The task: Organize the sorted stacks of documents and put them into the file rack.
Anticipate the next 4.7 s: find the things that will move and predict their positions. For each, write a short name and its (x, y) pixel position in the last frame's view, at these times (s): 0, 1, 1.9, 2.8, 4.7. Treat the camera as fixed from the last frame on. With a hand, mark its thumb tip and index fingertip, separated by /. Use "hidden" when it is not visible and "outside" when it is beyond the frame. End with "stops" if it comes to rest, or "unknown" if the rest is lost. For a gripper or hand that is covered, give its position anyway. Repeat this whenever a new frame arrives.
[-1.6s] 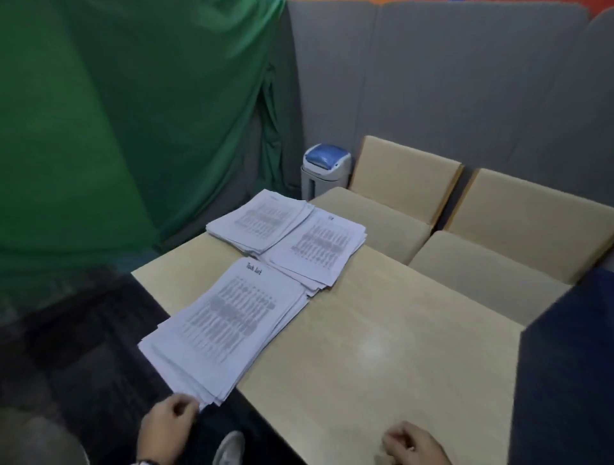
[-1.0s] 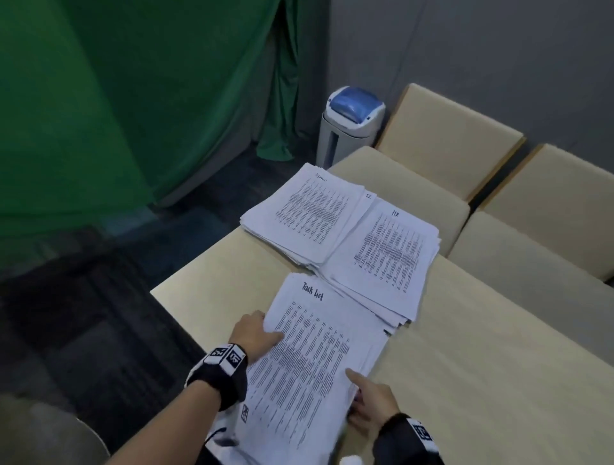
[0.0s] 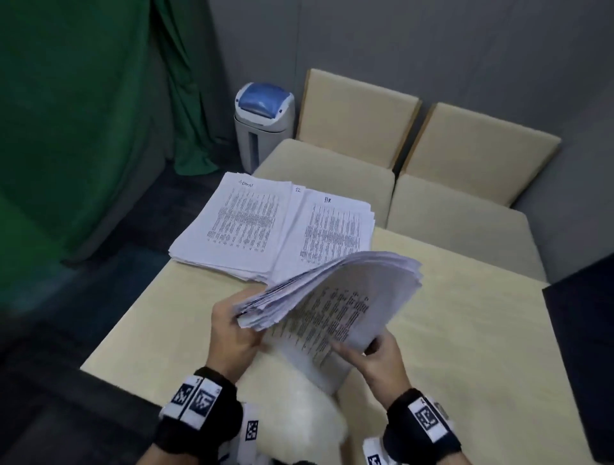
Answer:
paper stack marked Task List: (331, 307) (338, 323) (343, 334) (347, 326) outside
left hand: (283, 304)/(282, 285) (264, 309)/(262, 305) (259, 268)/(260, 273) (296, 299)/(280, 285) unknown
right hand: (333, 345)/(342, 319) (392, 348)/(414, 328) (419, 364)/(420, 341) (406, 344)/(406, 337) outside

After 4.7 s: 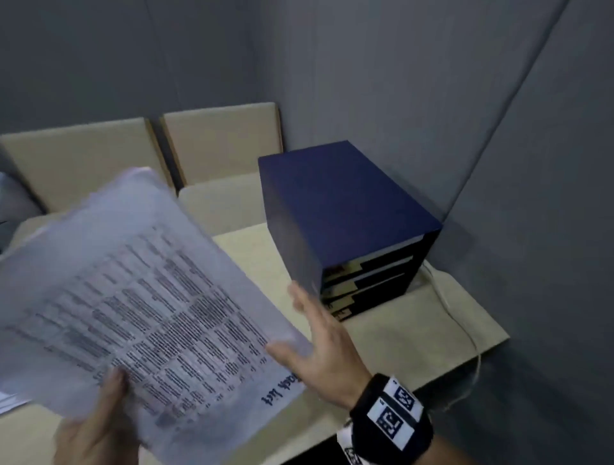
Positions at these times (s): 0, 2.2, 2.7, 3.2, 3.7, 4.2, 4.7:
paper stack marked HR: (29, 324) (29, 324) (29, 324) (29, 324) (29, 324) (26, 327) (32, 352)

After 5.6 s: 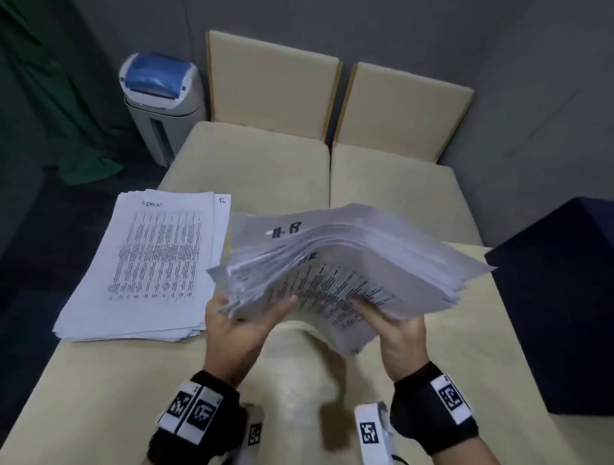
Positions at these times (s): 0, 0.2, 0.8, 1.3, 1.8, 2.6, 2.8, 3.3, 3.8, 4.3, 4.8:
paper stack marked HR: (336, 273) (340, 286) (325, 281) (332, 295) (334, 291) (329, 276) (329, 274) (331, 268) (329, 272) (335, 255) (345, 277)
left hand: (292, 305)/(281, 283) (297, 313)/(295, 290) (261, 294)/(265, 280) (266, 291)/(261, 280) (256, 237)/(253, 258) (250, 234)/(255, 238) (246, 228)/(248, 228) (254, 221)/(258, 242) (250, 215)/(248, 244) (291, 258)/(293, 251) (281, 273)/(282, 262)
right hand: (353, 310)/(366, 280) (339, 318)/(348, 294) (389, 297)/(383, 283) (403, 300)/(415, 282) (416, 291)/(417, 286) (413, 263)/(405, 270) (417, 263)/(414, 259) (407, 271)/(405, 258) (405, 281)/(401, 267) (391, 286)/(408, 255) (385, 305)/(376, 313)

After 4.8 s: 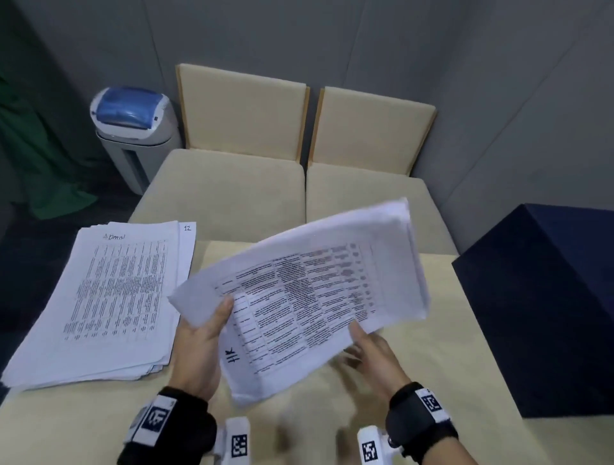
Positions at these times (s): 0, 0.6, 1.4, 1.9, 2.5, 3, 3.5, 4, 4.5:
paper stack marked HR: (302, 299) (404, 361) (545, 451) outside outside outside outside hidden hidden
left hand: (232, 301)/(235, 290) (363, 351)/(362, 327) (515, 462)/(479, 431) outside outside outside outside outside outside
right hand: (345, 324)/(341, 332) (460, 360)/(451, 346) outside outside outside outside outside outside (379, 419)/(380, 422)

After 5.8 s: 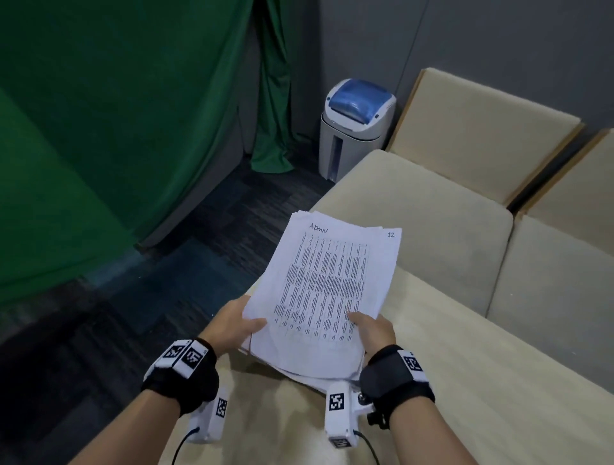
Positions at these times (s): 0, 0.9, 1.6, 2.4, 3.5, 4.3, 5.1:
paper stack marked Admin: (324, 292) outside outside outside outside outside outside
left hand: (262, 320)/(262, 309) (355, 463)/(329, 407) outside outside outside outside outside
right hand: (349, 318)/(349, 314) outside outside outside outside outside outside

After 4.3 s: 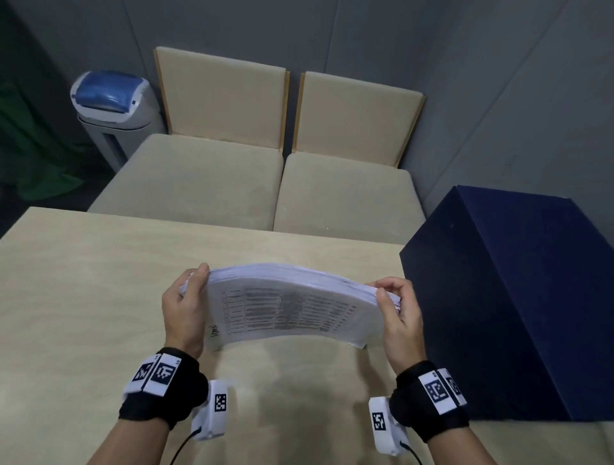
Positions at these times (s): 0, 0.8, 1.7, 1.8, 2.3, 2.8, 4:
paper stack marked Admin: (291, 302) (288, 298) (288, 314) (290, 322) (336, 449) (400, 425) outside
left hand: (202, 265)/(214, 282) (224, 274)/(209, 272) (231, 313)/(225, 302) (220, 314)/(218, 303) (273, 427)/(293, 403) (354, 437)/(355, 381) outside
right hand: (382, 292)/(377, 288) (355, 302)/(380, 271) (342, 338)/(353, 319) (344, 327)/(353, 321) (387, 421)/(354, 409) outside/(522, 453) outside

